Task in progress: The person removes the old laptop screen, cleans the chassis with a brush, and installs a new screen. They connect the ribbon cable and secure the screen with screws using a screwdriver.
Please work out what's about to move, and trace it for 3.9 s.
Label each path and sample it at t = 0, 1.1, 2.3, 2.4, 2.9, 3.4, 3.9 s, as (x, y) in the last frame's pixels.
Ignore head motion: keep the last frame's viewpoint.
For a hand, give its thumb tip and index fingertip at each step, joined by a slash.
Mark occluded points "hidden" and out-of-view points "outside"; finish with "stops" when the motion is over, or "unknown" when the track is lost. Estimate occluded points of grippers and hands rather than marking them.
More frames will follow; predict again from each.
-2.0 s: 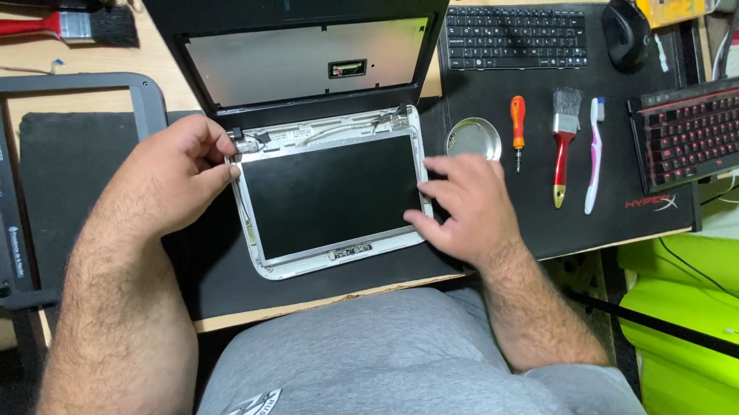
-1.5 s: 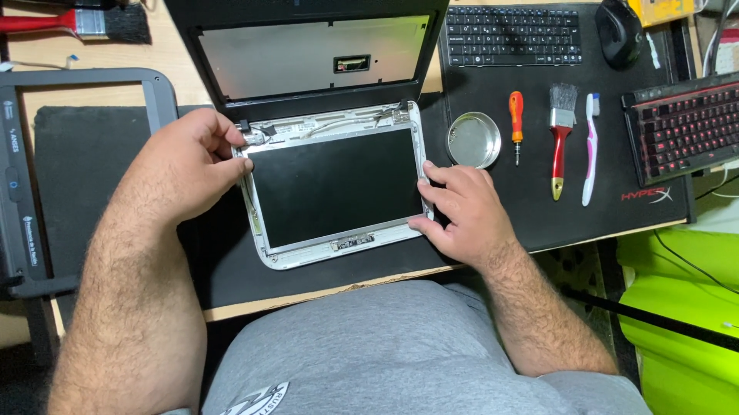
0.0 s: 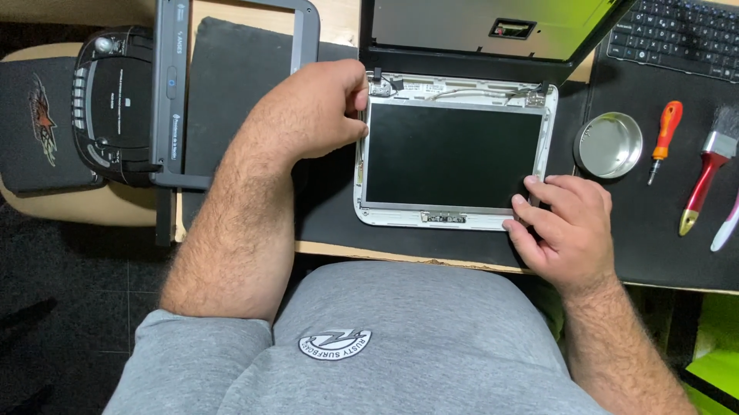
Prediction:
orange screwdriver: (666, 134) (666, 134) (668, 114) (691, 107) (738, 59) (669, 79) (699, 62)
opened laptop with exposed screen: (457, 121) (457, 121) (457, 121) (457, 121) (457, 121) (461, 107) (378, 101)
left hand: (353, 131)/(354, 113) (349, 106)/(340, 88) (487, 198)/(470, 188) (488, 209)/(471, 195) (513, 148)/(488, 143) outside outside
right hand: (509, 214)/(514, 207) (508, 215)/(514, 210) (658, 122)/(687, 78) (684, 115)/(704, 75) (726, 71)/outside (647, 70)/(664, 46) (681, 48)/(697, 20)

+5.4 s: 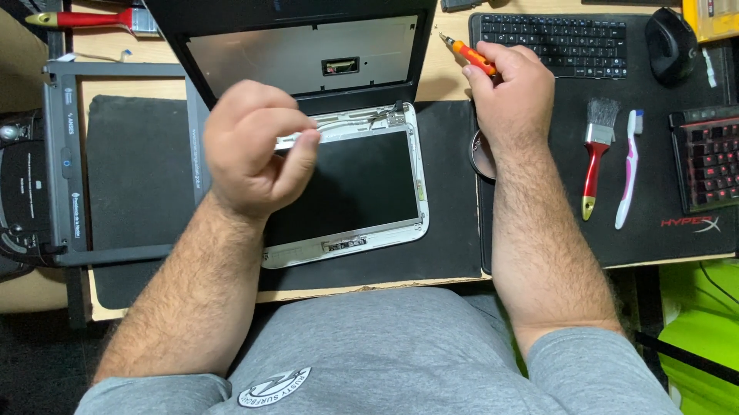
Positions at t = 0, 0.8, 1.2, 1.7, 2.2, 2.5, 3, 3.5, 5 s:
orange screwdriver: (471, 56) (440, 141) (438, 142) (436, 144) (432, 150) (422, 163) (424, 164) (424, 164) (470, 115)
left hand: (312, 126)/(309, 127) (372, 159)/(380, 137) (372, 153)/(379, 147) (368, 149)/(369, 152) (369, 156)/(366, 158) (369, 167)/(365, 169) (373, 164)/(368, 169) (374, 166)/(368, 170) (369, 187)/(374, 156)
right hand: (469, 66)/(482, 42) (452, 135)/(454, 125) (449, 135)/(451, 127) (449, 137)/(451, 129) (441, 149)/(444, 142) (427, 161)/(431, 155) (418, 166)/(426, 152) (417, 169)/(428, 154) (458, 116)/(494, 93)

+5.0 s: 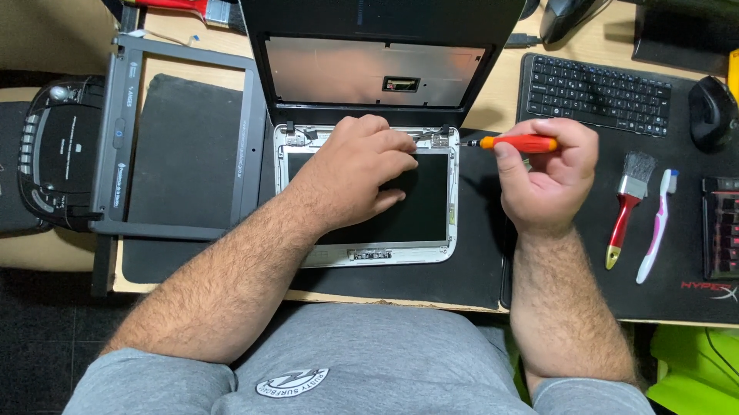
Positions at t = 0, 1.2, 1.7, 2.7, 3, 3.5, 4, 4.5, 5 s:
orange screwdriver: (514, 143) (485, 143) (481, 140) (484, 138) (484, 142) (482, 144) (482, 143) (474, 143) (590, 149)
right hand: (501, 142)/(541, 125) (485, 143)/(499, 107) (475, 143)/(496, 121) (469, 139)/(502, 133) (472, 139)/(503, 138) (465, 141)/(494, 144) (468, 140)/(502, 136) (459, 147)/(483, 141) (564, 154)/(560, 132)

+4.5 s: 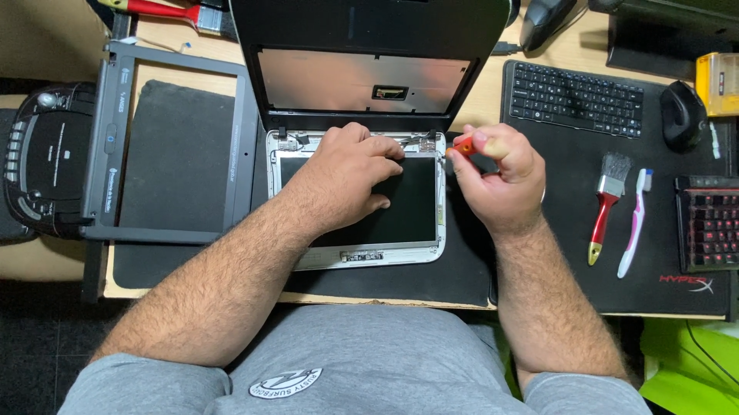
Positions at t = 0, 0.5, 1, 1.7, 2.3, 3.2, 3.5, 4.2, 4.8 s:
orange screwdriver: (463, 144) (574, 149) (578, 153) (623, 112) (515, 81) (505, 81) (515, 109) (453, 149) (449, 154)
left hand: (385, 202)/(394, 172) (385, 207)/(399, 171) (386, 209)/(399, 168) (387, 206)/(400, 166) (386, 205)/(396, 163) (383, 188)/(387, 165) (396, 178)/(399, 154) (387, 157)/(403, 146) (387, 161)/(396, 154)
right hand: (449, 148)/(472, 142) (550, 154)/(545, 133) (569, 167)/(552, 153) (611, 103)/(640, 71) (519, 72)/(526, 73) (504, 72)/(509, 73) (532, 92)/(535, 99) (476, 137)/(484, 137) (468, 143)/(476, 142)

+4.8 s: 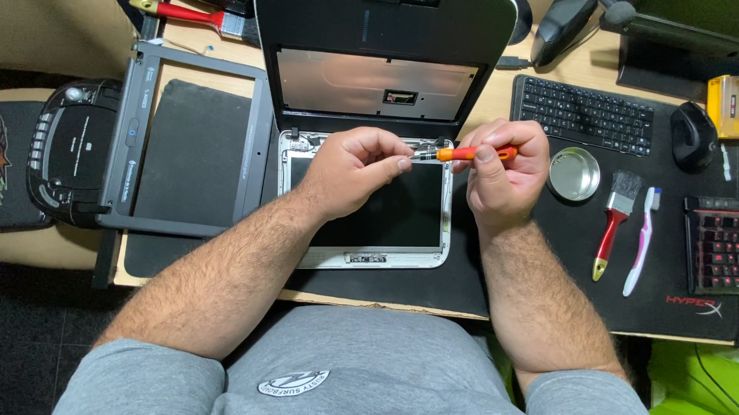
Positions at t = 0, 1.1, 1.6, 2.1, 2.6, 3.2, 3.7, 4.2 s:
orange screwdriver: (464, 153) (462, 166) (456, 169) (448, 167) (433, 176) (308, 227) (301, 224) (296, 227)
left hand: (404, 157)/(413, 151) (404, 169)/(409, 168) (404, 172)/(407, 172) (404, 174)/(408, 174) (360, 177)/(360, 159) (306, 270)/(303, 246) (301, 269)/(297, 240) (302, 271)/(299, 241)
right hand: (483, 143)/(490, 142) (468, 166)/(479, 151) (456, 172)/(468, 157) (445, 178)/(469, 135) (439, 182)/(463, 150) (311, 233)/(310, 211) (305, 229)/(301, 209) (298, 233)/(293, 215)

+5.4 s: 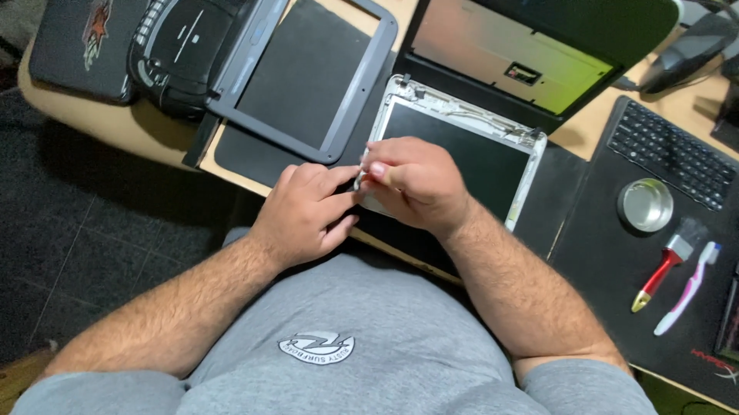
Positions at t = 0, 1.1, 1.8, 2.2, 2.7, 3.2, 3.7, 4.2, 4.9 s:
orange screwdriver: hidden (371, 172) (369, 177) (360, 179) (374, 175) (406, 152) (408, 152) (370, 171) (361, 176)
left hand: (359, 213)/(361, 195) (354, 216)/(351, 199) (348, 199)/(351, 179) (350, 196)/(351, 178) (351, 195)/(353, 181) (358, 192)/(360, 185) (360, 190)/(359, 185) (349, 190)/(347, 180) (347, 192)/(346, 184)
right hand: (362, 183)/(366, 172) (358, 179)/(371, 171) (353, 186)/(366, 174) (349, 186)/(363, 184) (366, 182)/(379, 169) (413, 147)/(439, 130) (408, 153)/(435, 133) (357, 180)/(372, 163) (355, 186)/(365, 171)

